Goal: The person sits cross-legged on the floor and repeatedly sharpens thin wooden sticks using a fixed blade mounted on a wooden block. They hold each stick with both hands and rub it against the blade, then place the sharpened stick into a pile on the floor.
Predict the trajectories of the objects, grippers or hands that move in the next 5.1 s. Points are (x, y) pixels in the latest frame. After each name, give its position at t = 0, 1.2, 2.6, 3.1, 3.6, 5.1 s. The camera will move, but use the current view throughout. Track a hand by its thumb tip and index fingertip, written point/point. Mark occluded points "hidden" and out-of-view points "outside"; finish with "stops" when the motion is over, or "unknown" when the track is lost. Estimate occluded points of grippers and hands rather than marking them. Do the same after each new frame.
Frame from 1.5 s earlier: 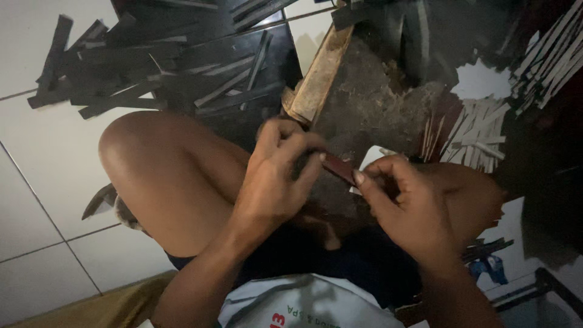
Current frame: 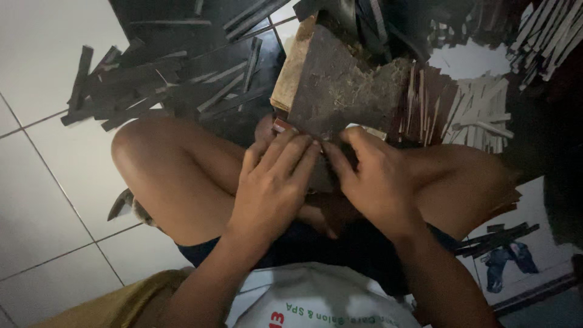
reddish-brown strip: (314, 143) (320, 152) (315, 153) (326, 152) (370, 180) hidden
left hand: (305, 170)/(314, 143) (350, 210)/(336, 158) (340, 201)/(355, 169) (337, 194)/(350, 167) (393, 215)/(391, 206) (311, 156)/(315, 141)
right hand: (330, 149)/(343, 140) (368, 170)/(372, 163) (364, 176)/(372, 168) (372, 179)/(373, 166) (390, 218)/(384, 211) (508, 162)/(518, 157)

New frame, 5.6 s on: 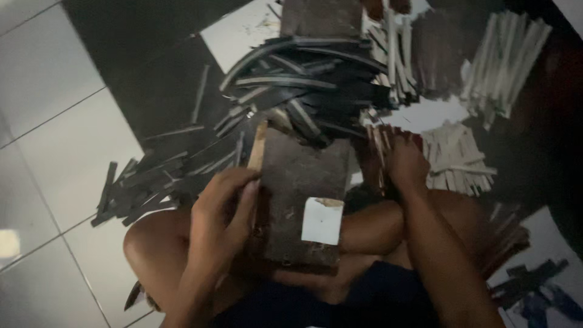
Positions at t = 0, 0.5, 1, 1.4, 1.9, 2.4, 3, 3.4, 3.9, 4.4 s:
reddish-brown strip: hidden hidden (417, 154) (379, 181) (319, 225) (278, 220) (277, 223) (279, 228) (286, 231) (291, 231)
black strip with gray stripe: hidden hidden hidden (302, 231) (283, 225) (265, 215) hidden hidden hidden hidden
left hand: (252, 190)/(253, 176) (274, 98)/(270, 71) (299, 113)/(310, 82) (301, 226)/(284, 193) (264, 215)/(255, 200) (253, 210)/(257, 202) (266, 218)/(257, 203) (263, 230)/(269, 220) (275, 259)/(276, 224) (290, 265)/(280, 228)
right hand: (384, 143)/(393, 132) (400, 138)/(412, 141) (417, 145)/(422, 141) (369, 230)/(370, 216) (325, 231)/(326, 222) (295, 223)/(299, 222) (287, 224)/(293, 221) (305, 234)/(313, 229) (305, 233)/(314, 231) (315, 237)/(330, 232)

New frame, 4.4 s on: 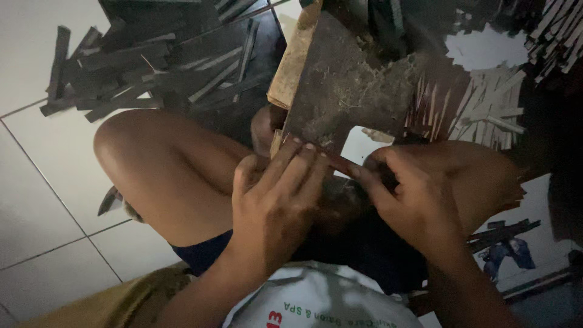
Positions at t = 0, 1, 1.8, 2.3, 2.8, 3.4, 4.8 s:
reddish-brown strip: (328, 159) (325, 157) (326, 158) (324, 157) (325, 158) (323, 155) (390, 242)
left hand: (323, 196)/(321, 153) (331, 197)/(343, 161) (336, 204)/(347, 168) (356, 210)/(359, 173) (345, 210)/(369, 179) (347, 202)/(359, 172) (388, 242)/(383, 205)
right hand: (354, 169)/(369, 166) (370, 175)/(376, 171) (379, 185)/(376, 169) (379, 189)/(376, 171) (400, 181)/(397, 168) (370, 173)/(377, 162) (401, 263)/(410, 261)

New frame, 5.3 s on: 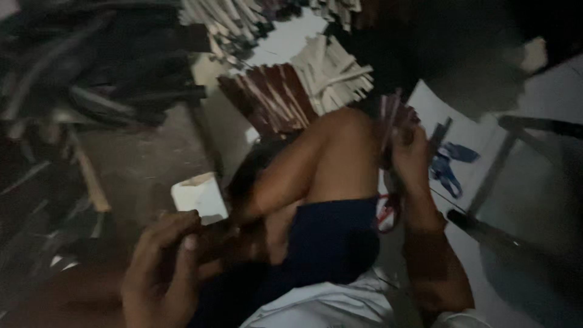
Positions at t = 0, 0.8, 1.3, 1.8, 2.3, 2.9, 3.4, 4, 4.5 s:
reddish-brown strip: hidden hidden (273, 76) (262, 97) (197, 158) (203, 169) (207, 188) (216, 202) (220, 217)
black strip with gray stripe: hidden hidden hidden (124, 149) (149, 182) (134, 168) (152, 172) (189, 176) (183, 190)
left hand: (190, 236)/(195, 221) (80, 125)/(37, 79) (50, 92)/(31, 71) (105, 170)/(83, 156) (113, 197)/(108, 186) (86, 198)/(69, 174) (102, 207)/(79, 193) (154, 181)/(151, 162) (132, 138)/(118, 100)
right hand: (395, 127)/(400, 123) (251, 75)/(263, 68) (265, 67)/(273, 65) (255, 97)/(265, 86) (202, 170)/(190, 136) (197, 158)/(187, 145) (217, 173)/(181, 166) (214, 178)/(186, 176) (214, 199)/(184, 190)

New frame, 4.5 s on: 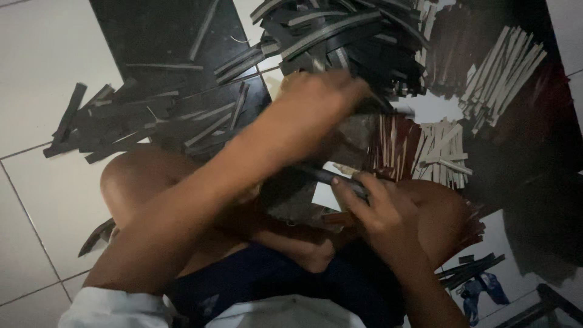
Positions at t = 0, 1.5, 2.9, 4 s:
reddish-brown strip: (344, 218) (301, 164) (300, 178) (309, 182)
black strip with gray stripe: (331, 179) (275, 161) hidden hidden
black strip with gray stripe: (351, 141) (332, 146) stops
left hand: (336, 122)/(355, 94) (272, 174)/(269, 161) (277, 183)/(287, 168) (315, 221)/(308, 179)
right hand: (345, 200)/(336, 180) (315, 170)/(311, 164) (320, 181)/(324, 181) (346, 190)/(344, 188)

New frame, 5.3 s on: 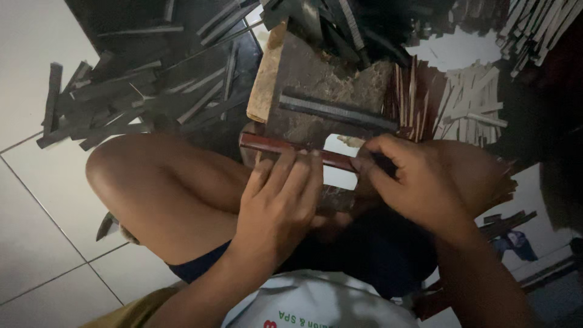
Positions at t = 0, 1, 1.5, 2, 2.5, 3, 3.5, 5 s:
reddish-brown strip: (301, 153) (298, 155) (299, 151) (327, 147) (350, 197) (357, 205) (342, 85) (342, 85)
black strip with gray stripe: (338, 113) (338, 113) (338, 113) (338, 113) (338, 113) (338, 113) (338, 113) (280, 158)
left hand: (320, 196)/(318, 151) (337, 202)/(343, 162) (317, 191)/(329, 164) (355, 193)/(349, 187) (336, 170)/(337, 169) (343, 182)/(343, 182) (281, 63)/(260, 26) (257, 157)/(260, 138)
right hand: (356, 160)/(360, 153) (367, 194)/(359, 167) (347, 175)/(351, 151) (369, 200)/(356, 195) (375, 240)/(362, 228) (373, 229)/(366, 221) (442, 80)/(446, 77) (347, 179)/(344, 173)

